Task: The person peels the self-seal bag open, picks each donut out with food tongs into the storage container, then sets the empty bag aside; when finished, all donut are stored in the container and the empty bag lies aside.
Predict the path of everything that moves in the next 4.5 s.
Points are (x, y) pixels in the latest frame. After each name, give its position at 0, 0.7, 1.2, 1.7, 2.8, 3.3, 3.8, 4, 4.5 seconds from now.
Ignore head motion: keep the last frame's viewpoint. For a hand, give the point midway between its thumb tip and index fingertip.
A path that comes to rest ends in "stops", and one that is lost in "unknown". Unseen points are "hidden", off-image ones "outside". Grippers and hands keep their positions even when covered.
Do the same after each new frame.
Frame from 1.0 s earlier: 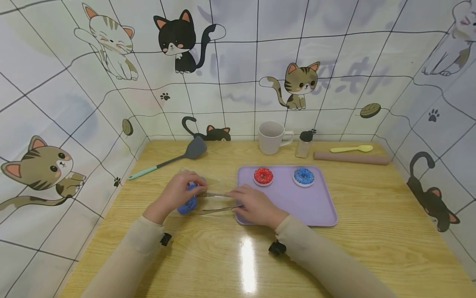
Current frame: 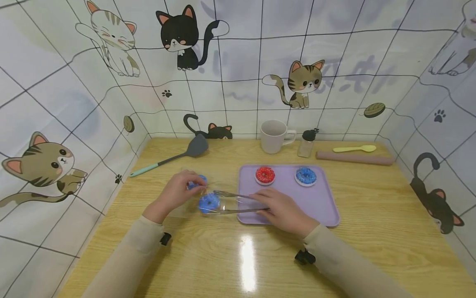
metal food tongs: (241, 204) (275, 202) (309, 201) (342, 205) (352, 211) (324, 207) (288, 203) (275, 202) (250, 197)
blue frosted donut: (209, 204) (238, 197) (268, 192) (299, 195) (310, 203) stops
right hand: (255, 205) (286, 205) (320, 205) (355, 210) (366, 216) (337, 210) (302, 207) (289, 205) (262, 198)

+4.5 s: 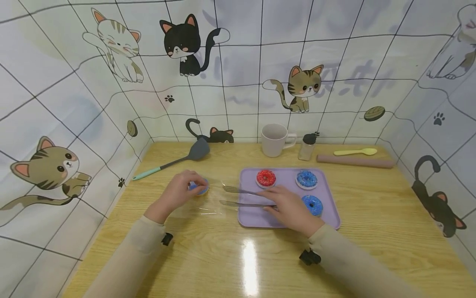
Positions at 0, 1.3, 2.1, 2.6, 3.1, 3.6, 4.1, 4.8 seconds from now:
metal food tongs: (251, 199) (230, 194) (235, 197) (256, 201) (281, 205) (299, 212) (306, 215) (332, 203)
blue frosted donut: (199, 187) (199, 187) (207, 192) (222, 196) (241, 196) (262, 201) (268, 204) (268, 204)
left hand: (209, 187) (211, 188) (209, 189) (207, 189) (206, 190) (204, 191) (201, 194) (199, 195)
right hand: (263, 201) (240, 196) (248, 199) (268, 204) (292, 209) (315, 217) (320, 220) (342, 208)

